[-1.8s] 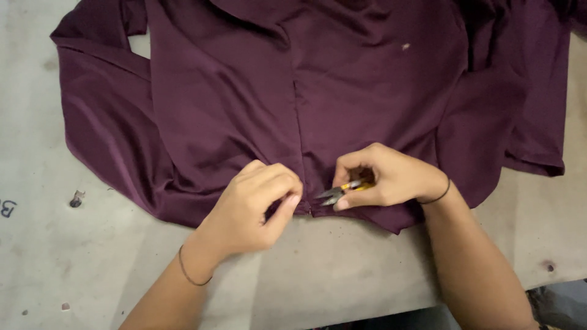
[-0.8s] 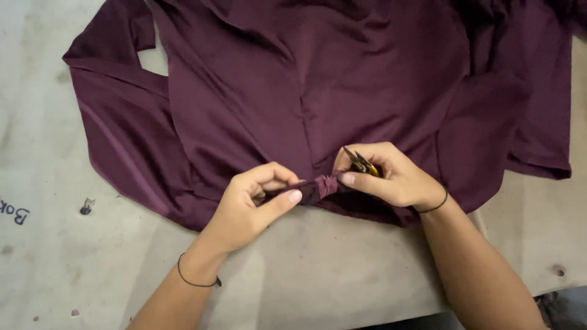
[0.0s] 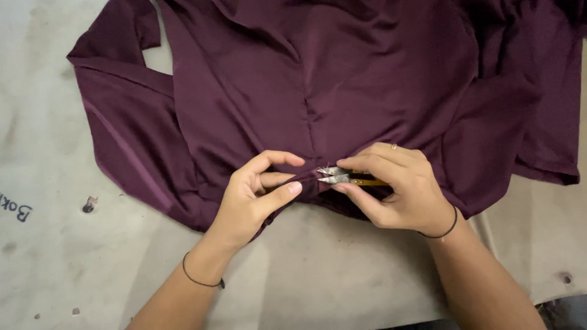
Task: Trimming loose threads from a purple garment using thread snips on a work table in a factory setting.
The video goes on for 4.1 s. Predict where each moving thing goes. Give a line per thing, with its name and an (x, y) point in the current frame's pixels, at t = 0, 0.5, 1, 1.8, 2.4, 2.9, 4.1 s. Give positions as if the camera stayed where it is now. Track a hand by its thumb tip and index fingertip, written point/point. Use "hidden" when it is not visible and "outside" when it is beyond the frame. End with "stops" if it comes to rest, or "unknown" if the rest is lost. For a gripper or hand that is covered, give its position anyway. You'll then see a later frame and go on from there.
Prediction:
purple long-sleeved satin garment: (316, 101) (316, 101) (313, 107) (312, 111) (315, 109) (316, 107) (306, 106)
yellow-handled thread snips: (350, 178) (352, 182) (349, 184) (346, 186) (384, 161) (379, 161) (363, 153)
left hand: (299, 188)/(300, 163) (305, 192)/(305, 164) (303, 193)/(300, 167) (303, 195)/(304, 170) (295, 184)/(293, 163) (329, 212)/(319, 192) (311, 183)/(287, 163)
right hand: (338, 182)/(337, 166) (341, 185)/(344, 173) (342, 187)/(344, 176) (341, 185)/(341, 177) (342, 191)/(340, 145) (358, 169)/(360, 180) (338, 148)/(355, 171)

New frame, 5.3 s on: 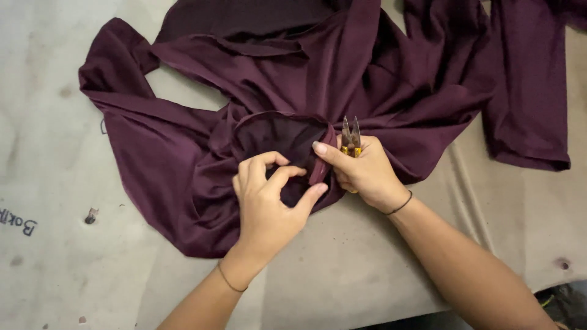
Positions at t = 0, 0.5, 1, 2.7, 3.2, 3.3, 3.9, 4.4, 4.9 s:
purple long-sleeved satin garment: (293, 110) (294, 109) (293, 109) (289, 110) (295, 106) (294, 104) (295, 93) stops
yellow-handled thread snips: (351, 148) (354, 138) (344, 162) (333, 161) (356, 172) (356, 177) (361, 172) (359, 196) (340, 200)
left hand: (323, 187)/(304, 175) (295, 174)/(296, 172) (283, 164)/(291, 166) unknown
right hand: (317, 146)/(351, 161) (330, 126)/(345, 152) (330, 166)/(326, 129) (322, 169)/(328, 150) (341, 174)/(327, 162) (337, 187)/(333, 179) (347, 171)/(349, 166) (320, 200)/(335, 184) (309, 195)/(322, 192)

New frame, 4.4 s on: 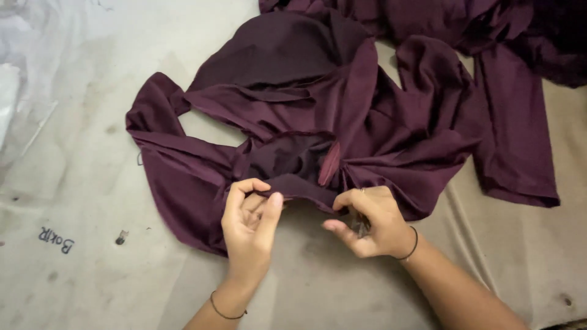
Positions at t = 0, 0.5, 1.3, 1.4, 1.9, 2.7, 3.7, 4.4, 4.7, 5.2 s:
purple long-sleeved satin garment: (305, 130) (305, 131) (302, 129) (302, 131) (303, 129) (302, 130) (303, 130) (303, 130) (301, 131) (285, 136)
yellow-handled thread snips: (360, 223) (343, 227) (369, 185) (360, 189) (349, 199) (343, 200) (345, 200) (355, 196) (388, 174) (369, 181)
left hand: (279, 199)/(269, 194) (276, 202)/(265, 191) (277, 203)/(263, 178) (277, 202)/(264, 178) (275, 202)/(264, 179) (276, 204)/(266, 181) (276, 205)/(266, 181) (276, 205)/(266, 181) (283, 209)/(269, 179) (318, 236)/(295, 261)
right hand: (325, 225)/(339, 212) (315, 222)/(327, 219) (339, 192)/(346, 190) (339, 202)/(340, 184) (352, 203)/(354, 201) (348, 197)/(352, 207) (350, 201)/(353, 204) (355, 195)/(355, 194) (352, 186)/(367, 149) (344, 184)/(349, 157)

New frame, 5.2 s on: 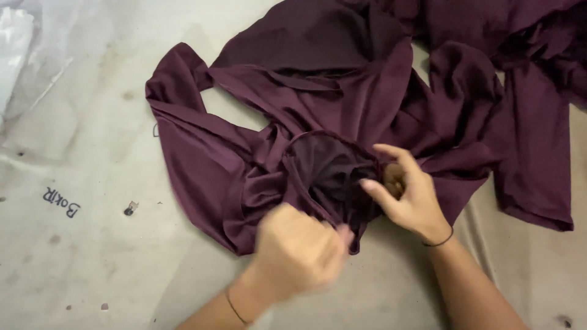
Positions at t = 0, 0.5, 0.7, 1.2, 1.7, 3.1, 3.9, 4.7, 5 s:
purple long-sleeved satin garment: (326, 124) (329, 123) (333, 124) (340, 112) (348, 155) (341, 153) (383, 135) (337, 162) (348, 170)
yellow-handled thread snips: (394, 181) (344, 254) (403, 217) (406, 211) (459, 280) (445, 244) outside (492, 139) (565, 161)
left hand: (345, 230)/(318, 253) (298, 183)/(288, 187) (292, 196)/(302, 184) (321, 234)/(323, 226) (232, 306)/(235, 300) (287, 277)/(281, 257) (285, 98)/(279, 77) (253, 211)/(375, 191) (276, 208)/(322, 179)
right hand: (367, 181)/(376, 154) (329, 256)/(325, 246) (368, 206)/(370, 207) (365, 223)/(373, 198) (434, 260)/(442, 262) (428, 255)/(439, 235) outside/(569, 103) (498, 167)/(472, 130) (522, 206)/(498, 157)

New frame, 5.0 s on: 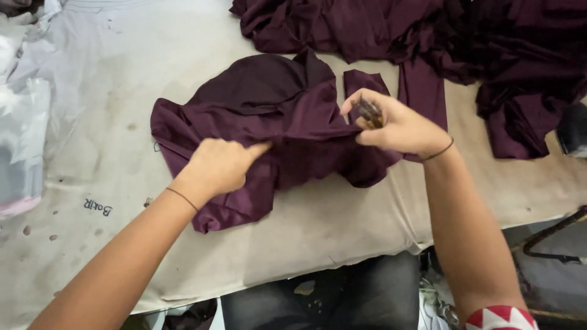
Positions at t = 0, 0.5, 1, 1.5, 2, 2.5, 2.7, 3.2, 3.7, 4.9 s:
purple long-sleeved satin garment: (275, 139) (275, 143) (277, 143) (275, 144) (281, 159) (264, 155) (266, 159) (255, 163) (253, 163) (249, 166)
yellow-handled thread snips: (370, 113) (337, 165) (309, 179) (353, 194) (406, 216) (398, 202) (429, 153) (322, 214) (350, 218) (354, 250)
left hand: (241, 170)/(268, 152) (266, 171)/(252, 179) (256, 145)/(256, 150) (252, 166)/(244, 155) (256, 253)/(253, 257) (203, 203)/(196, 185) (193, 199)/(192, 184) (284, 155)/(291, 153) (308, 244)/(284, 199) (282, 224)/(291, 219)
right hand: (360, 139)/(342, 117) (325, 164)/(320, 150) (303, 181)/(300, 161) (344, 192)/(343, 188) (386, 210)/(389, 205) (381, 205)/(379, 193) (405, 147)/(408, 153) (324, 218)/(316, 199) (341, 219)/(331, 205) (345, 234)/(343, 234)

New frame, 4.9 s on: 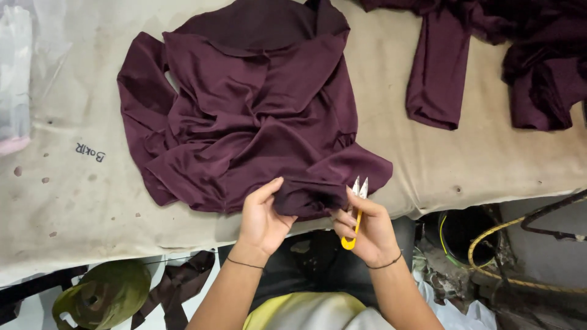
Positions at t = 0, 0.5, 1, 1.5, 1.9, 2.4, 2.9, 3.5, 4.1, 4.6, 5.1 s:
yellow-handled thread snips: (354, 211) (350, 206) (359, 206) (360, 204) (376, 213) (371, 198) (369, 192) (360, 204) (344, 226) (354, 220) (371, 199)
left hand: (282, 180)/(291, 177) (303, 210)/(305, 193) (311, 207)/(310, 210) (323, 212)/(321, 212) (314, 210)/(316, 206) (326, 218)/(330, 214) (332, 205)/(337, 203) (298, 194)/(308, 192) (310, 209)/(315, 201) (299, 204)/(306, 198) (226, 251)/(209, 272)
right hand: (347, 195)/(344, 194) (343, 185)/(344, 189) (351, 186)/(356, 195) (348, 185)/(353, 193) (341, 208)/(346, 185) (336, 200)/(339, 200) (334, 197)/(337, 182) (338, 208)/(335, 190) (322, 230)/(329, 211) (320, 251)/(322, 198) (352, 195)/(360, 210)

